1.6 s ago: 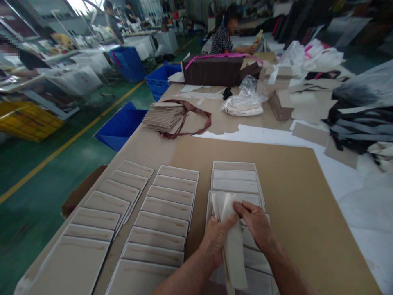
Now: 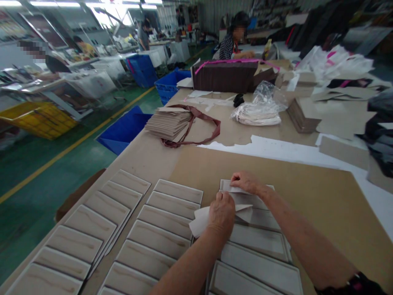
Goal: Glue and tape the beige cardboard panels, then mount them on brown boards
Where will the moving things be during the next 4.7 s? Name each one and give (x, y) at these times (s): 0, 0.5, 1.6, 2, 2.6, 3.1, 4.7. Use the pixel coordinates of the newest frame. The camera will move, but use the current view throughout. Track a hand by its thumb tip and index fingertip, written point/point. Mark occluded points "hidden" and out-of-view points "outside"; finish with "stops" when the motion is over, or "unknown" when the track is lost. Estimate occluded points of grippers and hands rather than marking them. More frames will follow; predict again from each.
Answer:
bundle of white tape strips: (212, 220) (212, 218) (210, 210) (210, 208) (210, 207) (209, 207) outside
white tape strip: (241, 192) (239, 190) (248, 188) (247, 188) (245, 189) (245, 188) (241, 190)
left hand: (229, 204)/(230, 202) (229, 205)/(231, 202) (226, 204)/(231, 199) (227, 203)/(231, 199) (226, 203)/(231, 199) (226, 204)/(230, 199) outside
right hand: (232, 185)/(233, 185) (230, 184)/(231, 185) (268, 189)/(266, 186) (270, 189)/(273, 185) (269, 189)/(273, 186) (269, 189)/(274, 186) (246, 195)/(245, 196)

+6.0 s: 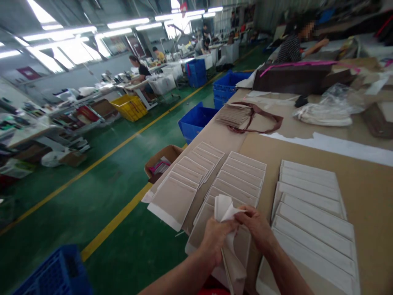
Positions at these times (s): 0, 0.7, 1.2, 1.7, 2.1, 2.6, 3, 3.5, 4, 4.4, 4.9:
bundle of white tape strips: (227, 236) (180, 217) (194, 229) (197, 231) (196, 230) (196, 228) (194, 224) (192, 222) (193, 221) stops
white tape strip: hidden (212, 213) (238, 223) (214, 220) (213, 218) (213, 218) (221, 216) (223, 214) (223, 215) (222, 213) (218, 207)
left hand: (241, 223)/(237, 220) (191, 212)/(190, 214) (191, 229)/(200, 227) (200, 226)/(203, 227) (199, 223)/(204, 222) (198, 222)/(208, 210) (197, 220)/(207, 212) (197, 219)/(207, 211) (197, 217)/(208, 209) (197, 218)/(208, 211) (203, 212)/(202, 213)
right hand: (236, 213)/(236, 217) (229, 201)/(233, 204) (233, 213)/(236, 217) (210, 208)/(211, 212) (210, 207)/(210, 211) (210, 205)/(209, 210) (236, 223)/(238, 228) (242, 223)/(244, 230) (251, 227)/(256, 229) (227, 208)/(226, 212) (219, 208)/(219, 214)

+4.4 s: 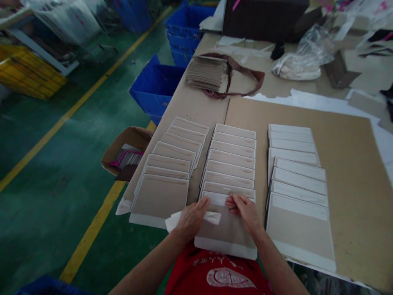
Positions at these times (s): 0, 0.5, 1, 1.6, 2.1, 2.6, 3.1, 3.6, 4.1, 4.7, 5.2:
bundle of white tape strips: (195, 219) (197, 223) (208, 229) (213, 224) (210, 224) (205, 213) (202, 214) (199, 223) (198, 223) (199, 228) (202, 215)
white tape strip: hidden hidden hidden hidden (237, 202) (233, 190) (223, 197) (259, 246) (250, 250) (249, 249) (230, 200)
left hand: (199, 214)/(209, 201) (210, 210)/(206, 210) (216, 209)/(218, 213) (222, 205)/(221, 201) (225, 214)/(222, 210) (208, 212)/(214, 208) (209, 207)/(212, 204) (192, 226)/(200, 215) (192, 228)/(201, 219) (191, 234)/(201, 222) (204, 215)/(211, 208)
right hand: (232, 194)/(228, 196) (229, 202)/(227, 205) (216, 199)/(214, 204) (222, 194)/(220, 199) (245, 184)/(246, 186) (226, 181)/(227, 184) (211, 186)/(214, 190) (258, 232)/(258, 235) (252, 239)/(250, 239) (255, 242)/(253, 240) (224, 190)/(224, 194)

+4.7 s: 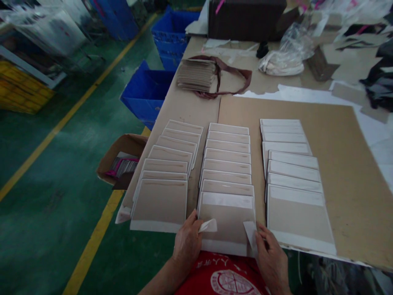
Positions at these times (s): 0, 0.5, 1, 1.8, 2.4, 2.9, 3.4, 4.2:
bundle of white tape strips: (201, 227) (204, 213) (198, 213) (198, 209) (198, 207) (198, 207) (198, 205) (205, 216)
white tape strip: (253, 242) (230, 195) (224, 193) (228, 193) (228, 190) stops
left hand: (194, 234)/(203, 221) (205, 213)/(212, 206) (206, 205)/(211, 202) (204, 206)/(209, 202) (203, 205)/(209, 202) (203, 204)/(207, 202) (203, 204)/(208, 200) (217, 193)/(215, 201)
right hand: (258, 234)/(256, 233) (223, 186)/(224, 191) (212, 183)/(214, 186) (230, 190)/(230, 189) (248, 188)/(249, 189) (247, 188)/(249, 188) (233, 188)/(231, 186) (213, 186)/(215, 191)

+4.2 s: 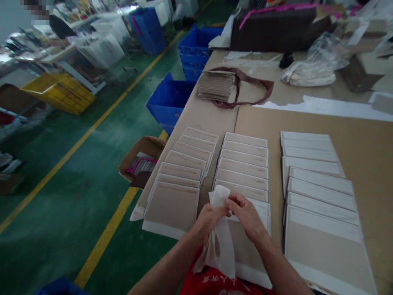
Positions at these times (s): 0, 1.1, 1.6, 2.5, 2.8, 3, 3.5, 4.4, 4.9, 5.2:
bundle of white tape strips: (217, 229) (225, 218) (224, 215) (224, 211) stops
white tape strip: hidden hidden (250, 198) (236, 195) (236, 196) (235, 186) (237, 194) (238, 197) (239, 194) (241, 190)
left hand: (231, 207)/(229, 215) (234, 202)/(231, 199) (225, 217)/(228, 209) (221, 202)/(224, 200) (220, 203)/(224, 201) (220, 203)/(224, 192) (220, 205)/(226, 193) (217, 207)/(224, 188) stops
right hand: (228, 199)/(229, 204) (237, 195)/(237, 200) (246, 186)/(245, 189) (223, 183)/(225, 186) (224, 182)/(225, 185) (226, 175)/(227, 179) (226, 183)/(227, 186) (224, 183)/(225, 187) (242, 194)/(239, 191) (258, 192)/(258, 195)

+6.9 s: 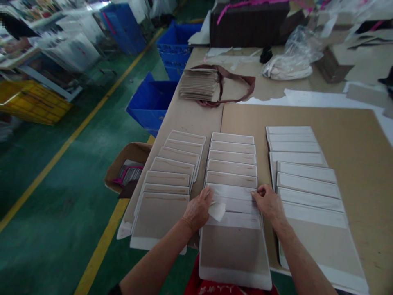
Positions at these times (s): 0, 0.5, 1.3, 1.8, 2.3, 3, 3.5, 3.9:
bundle of white tape strips: (212, 211) (213, 208) (215, 224) (219, 219) (222, 220) (221, 224) (221, 222) (214, 219)
left hand: (205, 206)/(213, 191) (204, 209)/(213, 193) (227, 204)/(229, 210) (229, 199)/(224, 197) (230, 197)/(229, 198) (227, 201)/(228, 202) (229, 199)/(226, 200) (225, 205)/(221, 202)
right hand: (254, 192)/(258, 193) (246, 192)/(246, 193) (220, 196)/(223, 203) (229, 190)/(230, 194) (229, 189)/(229, 195) (226, 193)/(230, 199) (227, 195)/(227, 199) (252, 181)/(255, 183)

